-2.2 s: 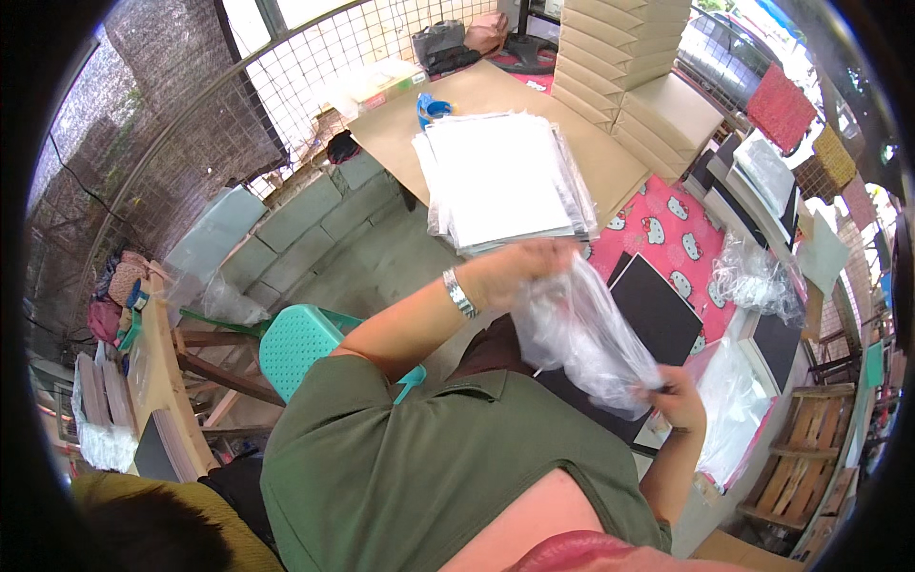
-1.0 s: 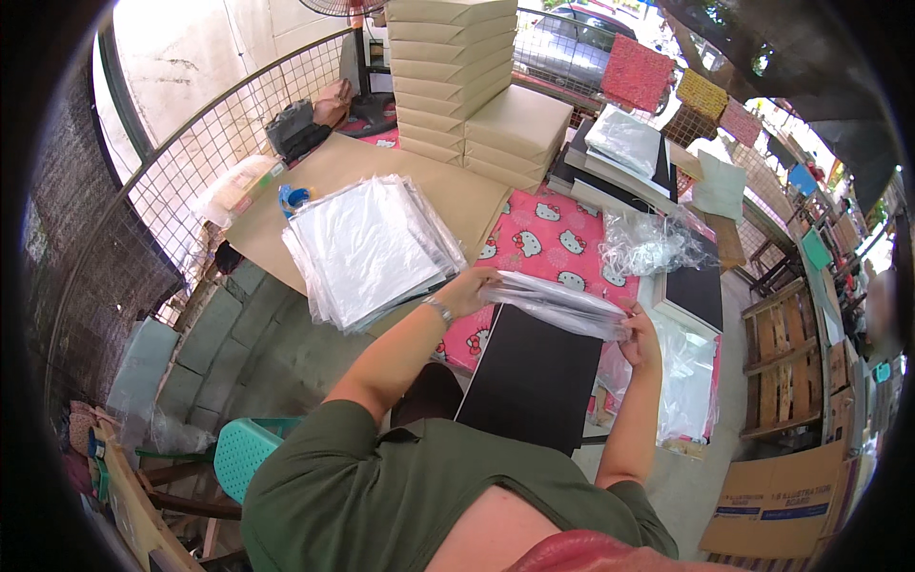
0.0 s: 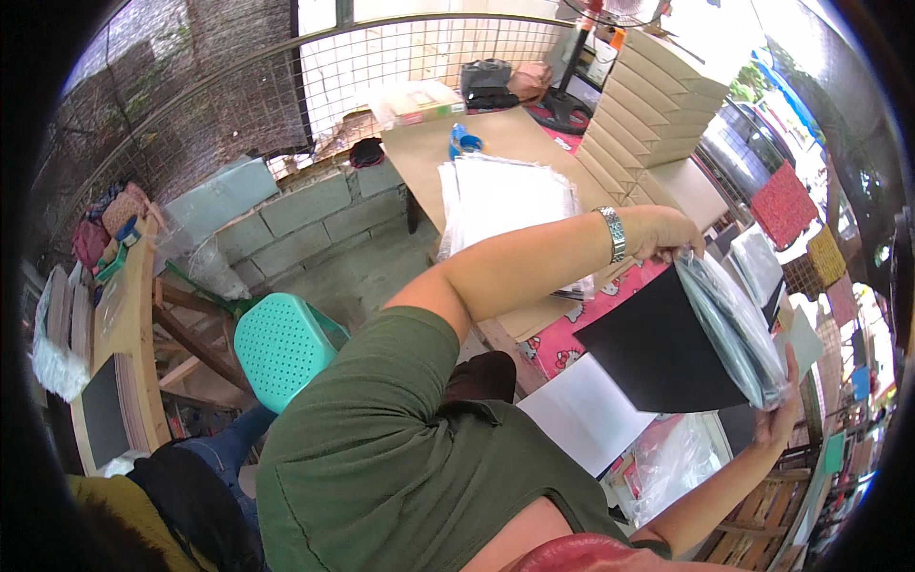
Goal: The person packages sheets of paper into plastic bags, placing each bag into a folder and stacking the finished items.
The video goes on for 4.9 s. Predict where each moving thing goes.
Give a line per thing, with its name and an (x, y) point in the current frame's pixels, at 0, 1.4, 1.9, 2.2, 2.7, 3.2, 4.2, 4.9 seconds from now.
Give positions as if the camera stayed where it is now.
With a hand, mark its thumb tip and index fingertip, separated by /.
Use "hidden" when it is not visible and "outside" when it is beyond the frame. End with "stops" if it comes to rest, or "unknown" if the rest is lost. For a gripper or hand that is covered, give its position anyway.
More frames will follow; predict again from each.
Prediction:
clear plastic bag: (732, 329) (670, 361) (608, 260) (520, 217) (521, 228) stops
black paper sheet: (672, 340) (672, 359) (610, 258) (519, 216) (519, 227) stops
clear plastic bag: hidden hidden hidden (678, 465) (676, 468) (678, 463) (564, 384) (641, 357)
left hand: (696, 255)/(688, 257) (587, 356)/(593, 349) (540, 325)/(541, 318) (488, 249)/(481, 251) (470, 274)/(461, 257) (461, 310)/(456, 305) (544, 323)/(541, 321) (629, 322)/(630, 308)
right hand: (782, 373)/(783, 346) (679, 414)/(673, 407) (631, 367)/(639, 360) (614, 337)/(614, 334) (663, 472)/(680, 477) (643, 463)/(657, 461) (620, 384)/(623, 376) (666, 341)/(688, 310)

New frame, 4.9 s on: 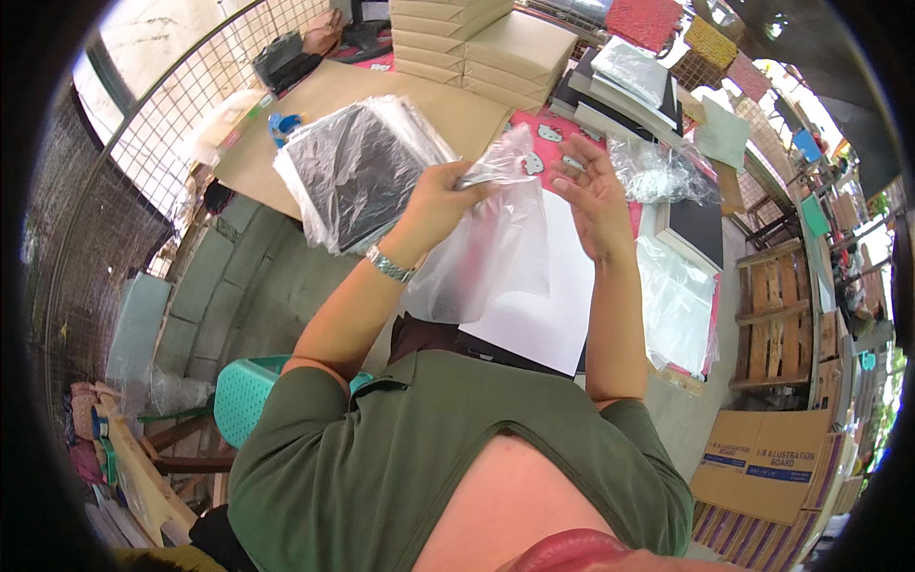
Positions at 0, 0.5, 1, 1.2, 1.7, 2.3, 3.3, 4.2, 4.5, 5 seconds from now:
clear plastic bag: (483, 236) (515, 218) (519, 234) (523, 221) (522, 238) (601, 289) (562, 203) (598, 176) (562, 211) (500, 260)
white paper sheet: (540, 286) (540, 286) (540, 286) (540, 286) (540, 286) (540, 286) (543, 274) (595, 181) (562, 212) (501, 261)
left hand: (498, 194)/(494, 179) (494, 155)/(486, 134) (497, 163)/(486, 128) (493, 153)/(479, 122) (487, 211)/(505, 203) (495, 311)/(499, 315) (514, 181)/(511, 180) (497, 186)/(495, 188) (476, 245)/(475, 256) (445, 341)/(433, 352)
right hand: (550, 191)/(557, 148) (562, 193)/(560, 191) (545, 188)/(549, 195) (566, 174)/(566, 185) (559, 261)/(549, 256) (674, 260)/(656, 244) (608, 224)/(612, 218) (627, 254)/(627, 242) (591, 290)/(589, 291) (551, 374)/(549, 379)

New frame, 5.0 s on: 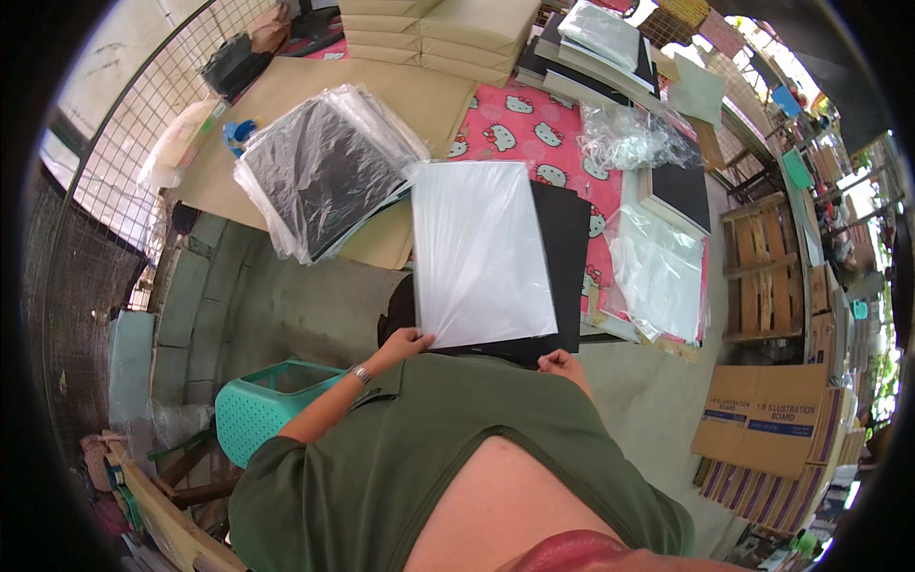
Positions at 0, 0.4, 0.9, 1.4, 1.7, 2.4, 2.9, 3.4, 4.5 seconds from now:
clear plastic bag: (480, 252) (410, 166) (292, 172) (315, 166) (325, 166) stops
white paper sheet: (482, 253) (412, 166) (293, 172) (316, 166) (325, 166) stops
clear plastic bag: (655, 275) (654, 270) (657, 265) (576, 295) (507, 285) (537, 244) (536, 248) (527, 245) (565, 314)
left hand: (434, 337)/(423, 349) (328, 236)/(338, 240) (302, 235)/(311, 238) (320, 232)/(299, 230) (465, 236)/(470, 230) (520, 208)/(516, 165) (523, 199)/(525, 185) (526, 185)/(518, 171) (470, 262)/(477, 225)
right hand: (545, 359)/(544, 363) (617, 302)/(619, 302) (625, 283)/(633, 282) (552, 283)/(555, 282) (521, 207)/(520, 217) (542, 200)/(543, 189) (564, 192)/(565, 188) (575, 166)/(574, 172) (572, 274)/(554, 261)

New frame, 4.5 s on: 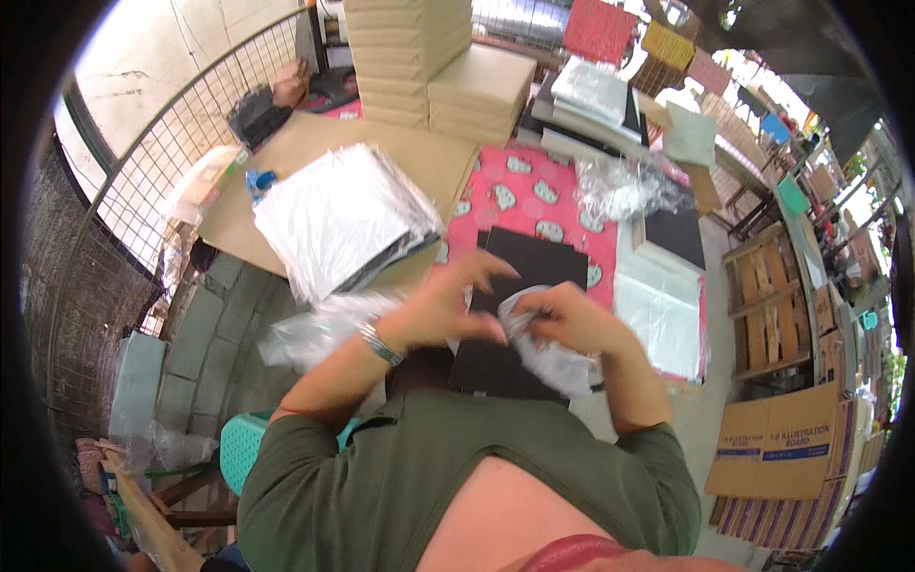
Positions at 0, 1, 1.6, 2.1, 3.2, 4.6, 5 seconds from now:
clear plastic bag: (550, 346) (511, 284) (540, 260) (521, 248) (522, 247) (577, 209) (578, 201)
black paper sheet: (522, 307) (522, 307) (522, 307) (520, 325) (516, 319) (573, 229) (573, 216)
clear plastic bag: (326, 329) (431, 341) (474, 331) (483, 319) (491, 316) (447, 280) (455, 296)
left hand: (467, 306)/(473, 273) (438, 257)/(460, 246) (463, 248)/(472, 257) (476, 226)/(471, 227) (476, 232)/(472, 236) (475, 178)/(478, 181) (480, 206)/(481, 212)
right hand: (560, 314)/(543, 304) (603, 309)/(597, 301) (617, 250)/(611, 239) (577, 250)/(579, 245) (572, 249)/(575, 254) (649, 271)/(658, 253) (610, 284)/(612, 271)

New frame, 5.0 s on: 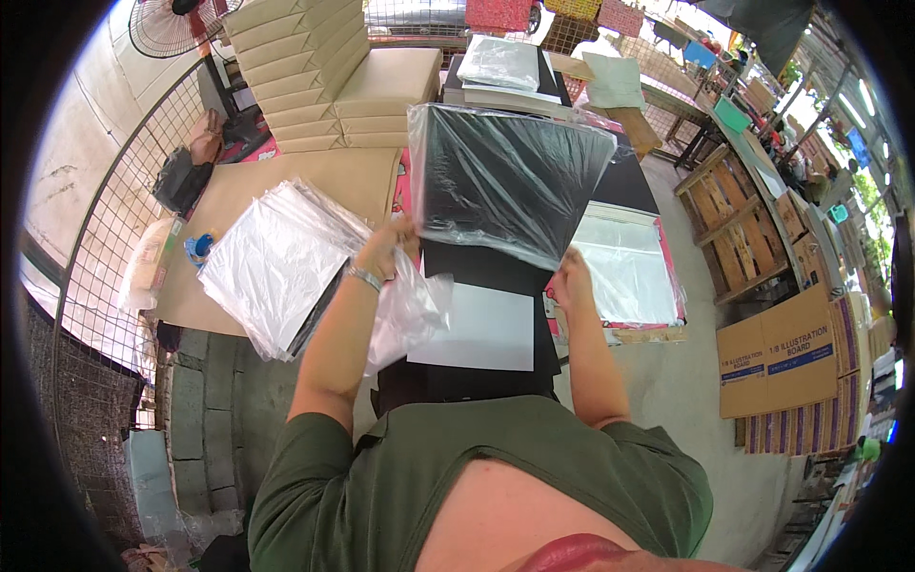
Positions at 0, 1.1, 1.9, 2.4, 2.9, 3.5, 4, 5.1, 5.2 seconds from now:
clear plastic bag: (503, 183) (420, 242) (278, 268) stops
black paper sheet: (500, 200) (420, 246) (278, 268) stops
clear plastic bag: (407, 312) (402, 381) (377, 384) (412, 314) (455, 268) (397, 311) (431, 310) (479, 311) (498, 307)
left hand: (407, 216)/(410, 222) (384, 379)/(384, 381) (363, 346)/(367, 332) (422, 249)/(420, 221) (400, 247)/(399, 225) (392, 255)/(393, 230) (431, 273)/(436, 275) (387, 337)/(413, 320) (387, 340)/(408, 321)
right hand: (560, 254)/(559, 240) (462, 325)/(467, 322) (364, 321)/(345, 301) (435, 232)/(429, 232) (453, 216)/(451, 214) (410, 222)/(405, 213) (454, 234)/(454, 241) (553, 258)/(548, 260) (568, 235)/(558, 233)

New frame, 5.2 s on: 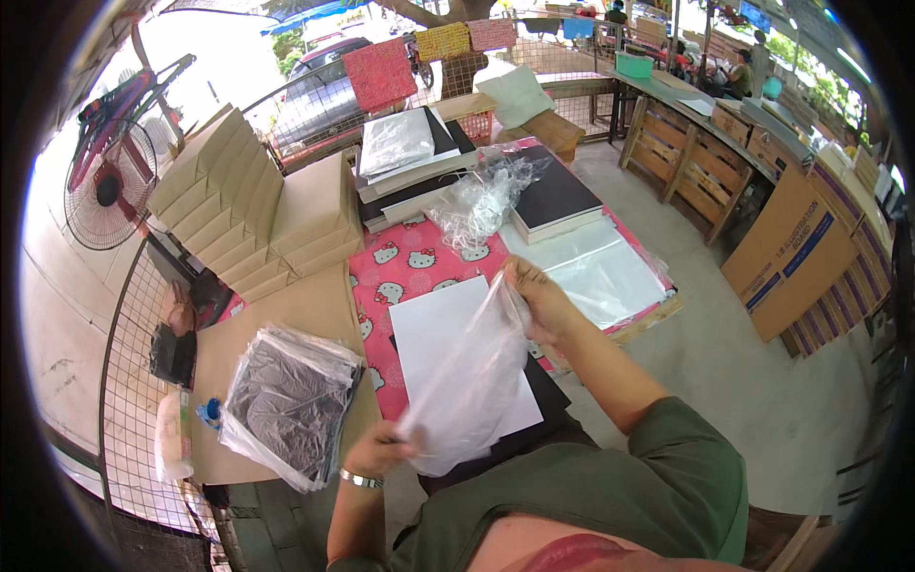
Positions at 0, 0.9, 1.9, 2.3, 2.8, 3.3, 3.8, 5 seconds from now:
clear plastic bag: (469, 379) (434, 373) (408, 250) (395, 250) (421, 261) (436, 335) (448, 405) (272, 405)
white paper sheet: (460, 360) (460, 360) (439, 335) (416, 286) (426, 260) (449, 328) (463, 391) (280, 397)
left hand: (387, 443)/(400, 419) (349, 388)/(365, 373) (350, 263)/(350, 271) (307, 263)/(307, 271) (377, 353)/(387, 352) (403, 378)/(391, 369) (426, 478)/(422, 478) (304, 469)/(302, 476)
right hand: (503, 286)/(493, 289) (488, 314)/(489, 324) (474, 219)/(470, 215) (481, 208)/(465, 201) (501, 305)/(494, 300) (508, 339)/(509, 336) (548, 414)/(546, 401) (348, 374)/(349, 375)

